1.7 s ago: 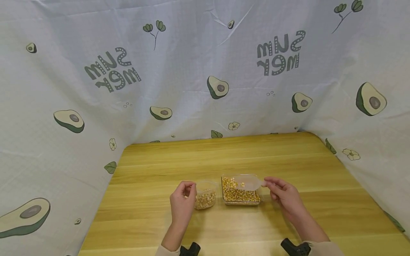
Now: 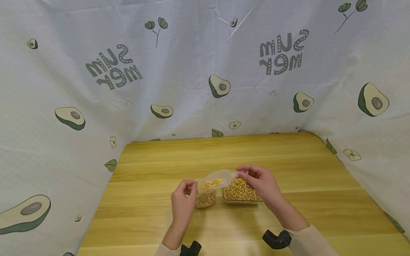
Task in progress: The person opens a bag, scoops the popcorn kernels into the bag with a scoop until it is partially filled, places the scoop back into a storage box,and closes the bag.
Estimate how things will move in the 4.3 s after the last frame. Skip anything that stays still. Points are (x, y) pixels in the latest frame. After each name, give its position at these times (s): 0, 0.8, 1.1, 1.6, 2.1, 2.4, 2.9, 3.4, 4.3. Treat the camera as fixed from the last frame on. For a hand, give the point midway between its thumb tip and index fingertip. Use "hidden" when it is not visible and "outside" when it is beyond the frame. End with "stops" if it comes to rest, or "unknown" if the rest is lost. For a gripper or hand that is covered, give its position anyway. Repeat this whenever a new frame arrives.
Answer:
translucent plastic scoop: (217, 180) (215, 180) (214, 180) (214, 180) (218, 180) (221, 179) (235, 177) (247, 182) (245, 187)
right hand: (245, 173) (240, 172) (237, 171) (237, 172) (242, 172) (249, 171) (265, 172) (274, 178) (273, 184)

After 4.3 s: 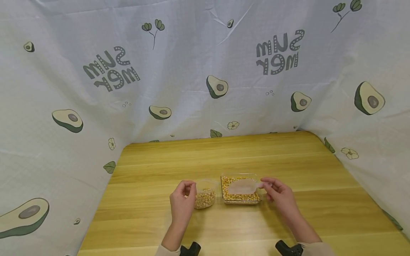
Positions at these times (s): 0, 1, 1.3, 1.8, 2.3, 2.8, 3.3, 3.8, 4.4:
translucent plastic scoop: (244, 187) (244, 188) (243, 188) (243, 188) (245, 187) (251, 185) stops
clear storage box of kernels: (240, 191) (240, 191) (240, 191) (240, 191) (242, 190) (248, 188) stops
right hand: (271, 184) (270, 185) (268, 186) (265, 186) (267, 185) (273, 183) (274, 181) (277, 175) (247, 175)

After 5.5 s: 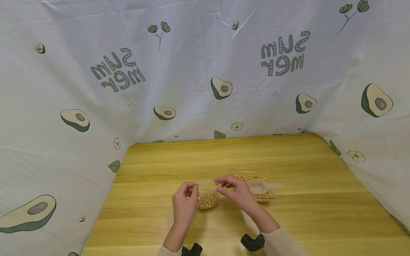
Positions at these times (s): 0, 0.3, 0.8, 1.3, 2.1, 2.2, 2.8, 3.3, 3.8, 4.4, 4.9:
clear plastic bag of kernels: (208, 197) (207, 197) (208, 197) (208, 197) (210, 198) (210, 198) (225, 202) (229, 204) stops
left hand: (206, 187) (206, 187) (210, 189) (211, 189) (211, 190) (212, 189) (225, 192) (228, 194) (230, 194) stops
right hand: (223, 186) (223, 186) (225, 185) (225, 185) (229, 187) (230, 188) (245, 191) (249, 192) (249, 193) (237, 194) (236, 194)

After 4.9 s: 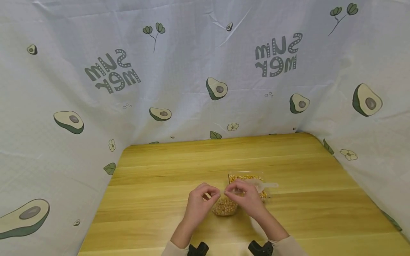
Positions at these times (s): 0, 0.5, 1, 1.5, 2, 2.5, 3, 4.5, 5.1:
right hand: (232, 193) (240, 193) (244, 193) (244, 193) (247, 193) (243, 194) (242, 195) (243, 195) (237, 196)

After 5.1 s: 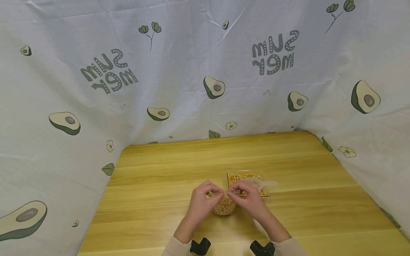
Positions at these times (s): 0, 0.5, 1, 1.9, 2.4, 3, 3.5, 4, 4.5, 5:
left hand: (232, 195) (229, 194) (228, 194) (223, 195) (224, 195) (226, 194) (226, 195) (229, 195) stops
right hand: (236, 195) (237, 194) (235, 193) (229, 194) (227, 194) (229, 195) stops

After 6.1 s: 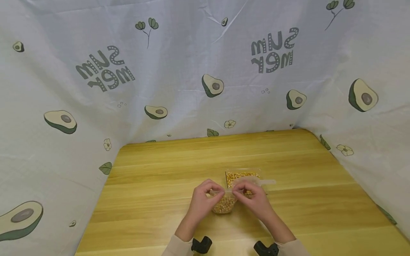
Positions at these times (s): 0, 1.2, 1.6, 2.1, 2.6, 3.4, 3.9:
left hand: (233, 193) (221, 194) (222, 194) (229, 194) stops
right hand: (242, 194) (246, 194) (243, 193) (234, 192) stops

